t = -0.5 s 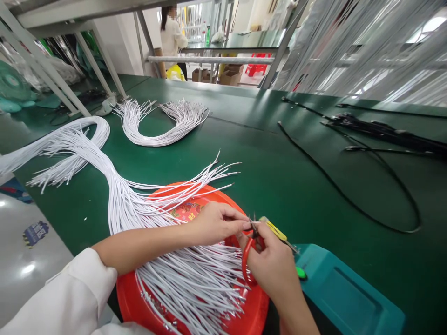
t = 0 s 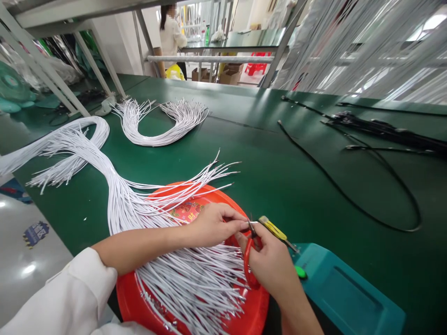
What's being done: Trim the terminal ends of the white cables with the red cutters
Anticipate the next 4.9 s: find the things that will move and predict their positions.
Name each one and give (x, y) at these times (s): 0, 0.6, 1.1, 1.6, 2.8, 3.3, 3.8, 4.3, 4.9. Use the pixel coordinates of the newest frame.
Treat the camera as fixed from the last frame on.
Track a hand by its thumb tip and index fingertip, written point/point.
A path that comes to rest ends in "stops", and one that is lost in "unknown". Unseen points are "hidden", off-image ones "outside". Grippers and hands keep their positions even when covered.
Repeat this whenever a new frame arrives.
red-handled cutters: (251, 244) (274, 243) (273, 242) (261, 240) (272, 243) (274, 244) (292, 246) (270, 243) (253, 247)
white cable: (249, 222) (249, 225) (248, 225) (244, 231) (248, 218) (249, 221) (250, 221) (247, 222) (246, 220)
left hand: (247, 225)/(249, 229) (244, 227)/(245, 231) (241, 224)/(243, 227) (238, 231)/(239, 233) (244, 219)/(245, 222) (244, 222)/(249, 223) (243, 220)/(246, 223) (243, 223)/(247, 225) (241, 222)/(242, 226)
right hand: (237, 234)/(239, 237) (256, 224)/(263, 224) (256, 226)/(260, 227) (255, 241)/(247, 231) (251, 225)/(266, 226) (255, 224)/(271, 234) (266, 224)/(283, 231) (251, 224)/(265, 227) (245, 228)/(250, 231)

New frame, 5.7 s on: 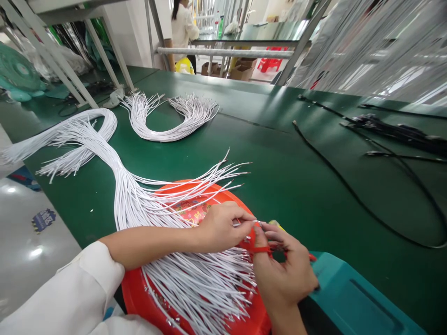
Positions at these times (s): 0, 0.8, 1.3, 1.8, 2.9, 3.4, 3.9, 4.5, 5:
red-handled cutters: (261, 248) (264, 250) (269, 248) (271, 249) (257, 239) (260, 236) (262, 239) (308, 253) (334, 263)
white cable: (256, 221) (255, 227) (256, 228) (257, 223) (254, 218) (252, 218) (255, 217) (257, 218) (230, 192)
left hand: (250, 223)/(254, 225) (250, 229)/(252, 233) (249, 229)/(251, 235) (252, 224)/(254, 226) (251, 220)/(254, 223) (250, 220)/(253, 225) (250, 217)/(252, 220) (246, 214)/(248, 218) (239, 216)/(236, 213)
right hand: (255, 230)/(264, 230) (256, 231)/(267, 236) (257, 230)/(271, 235) (258, 231)/(270, 231) (253, 232)/(257, 229) (261, 234)/(261, 230) (255, 227)/(258, 222) (288, 224)/(303, 229) (307, 228)/(323, 230)

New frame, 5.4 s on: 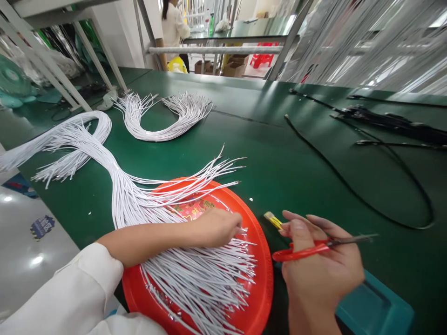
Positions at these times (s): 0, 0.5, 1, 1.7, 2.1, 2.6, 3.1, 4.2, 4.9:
red-handled cutters: (318, 248) (289, 239) (298, 240) (300, 242) (289, 240) (288, 235) (285, 241) (257, 239) (285, 241)
white cable: (242, 228) (248, 214) (242, 221) (256, 220) (255, 221) (258, 218) (256, 220) stops
left hand: (239, 230)/(235, 230) (246, 216)/(243, 218) (228, 216)/(236, 215) (250, 222)/(252, 222) (254, 227)/(251, 216) (255, 236)/(255, 230) (253, 222)/(254, 222) (247, 222)/(254, 225) (249, 220)/(253, 222)
right hand: (291, 217)/(305, 217) (268, 215)/(277, 215) (276, 215)/(286, 214) (276, 217)/(287, 216) (268, 217)/(279, 217) (266, 214)/(275, 215) (263, 218)/(272, 219) (244, 230)/(244, 232) (262, 221)/(271, 219)

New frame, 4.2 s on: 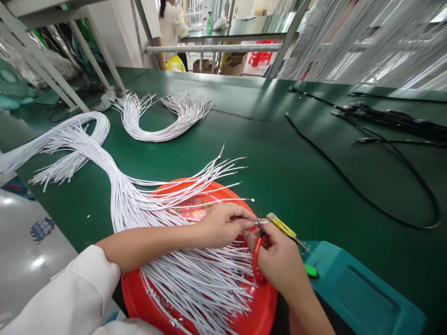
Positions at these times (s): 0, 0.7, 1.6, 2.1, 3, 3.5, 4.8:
red-handled cutters: (259, 242) (289, 245) (286, 244) (285, 243) (287, 243) (285, 242) (262, 245)
left hand: (249, 224)/(257, 228) (251, 222)/(255, 224) (252, 225)/(255, 230) (253, 223)/(255, 225) (252, 223)/(253, 226) (252, 223)/(251, 225) (250, 217)/(257, 216)
right hand: (246, 233)/(246, 234) (265, 223)/(274, 221) (261, 226)/(274, 230) (261, 224)/(274, 227) (264, 223)/(277, 228) (261, 223)/(276, 231) (247, 229)/(253, 229)

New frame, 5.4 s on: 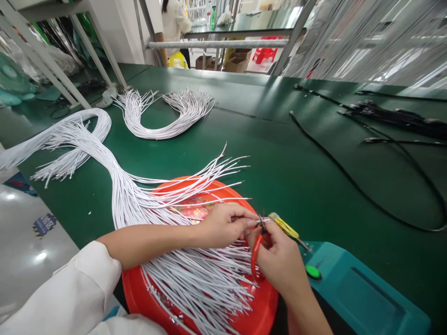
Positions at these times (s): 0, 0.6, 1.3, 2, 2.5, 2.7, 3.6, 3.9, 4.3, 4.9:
red-handled cutters: (260, 240) (273, 241) (279, 240) (292, 238) (277, 239) (277, 238) (296, 237) (294, 237) (284, 236) (279, 235)
white cable: (260, 221) (256, 214) (255, 221) (257, 218) (255, 220) (258, 222) (236, 184) hidden hidden hidden
white cable: hidden hidden hidden hidden hidden hidden hidden (237, 219) (250, 214) (251, 217)
left hand: (252, 224)/(260, 228) (250, 217)/(255, 217) (250, 224)/(256, 227) (249, 218)/(254, 222) (253, 222)/(251, 224) (257, 225)/(255, 228) (236, 201)/(238, 196) (234, 226)/(229, 223) (243, 215)/(241, 217) (243, 218)/(243, 224)
right hand: (248, 230)/(249, 234) (255, 222)/(263, 221) (260, 222)/(272, 226) (271, 216)/(276, 218) (260, 223)/(267, 220) (263, 221)/(270, 219) (277, 216)/(286, 216) (274, 216)/(284, 216) (267, 216)/(275, 216) (259, 216)/(269, 216)

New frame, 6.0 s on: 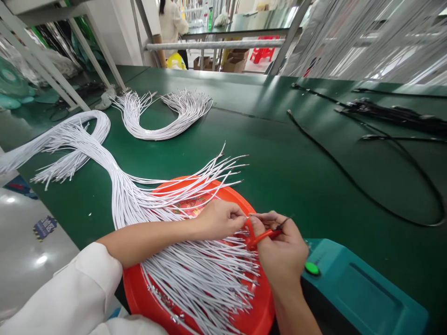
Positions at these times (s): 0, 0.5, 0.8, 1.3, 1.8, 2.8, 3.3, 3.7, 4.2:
red-handled cutters: (268, 234) (271, 234) (268, 233) (260, 236) (261, 235) (262, 234) (261, 230) (251, 233) (263, 224)
white cable: (248, 217) (249, 217) (250, 216) (248, 219) (247, 218) (249, 216) (248, 215) (240, 220) (240, 209)
left hand: (243, 219)/(240, 226) (244, 218)/(239, 225) (242, 215)/(240, 222) (239, 221)/(243, 227) (241, 219)/(244, 223) (239, 218)/(242, 222) (238, 217)/(241, 223) (233, 222)/(235, 228) (236, 211)/(235, 219)

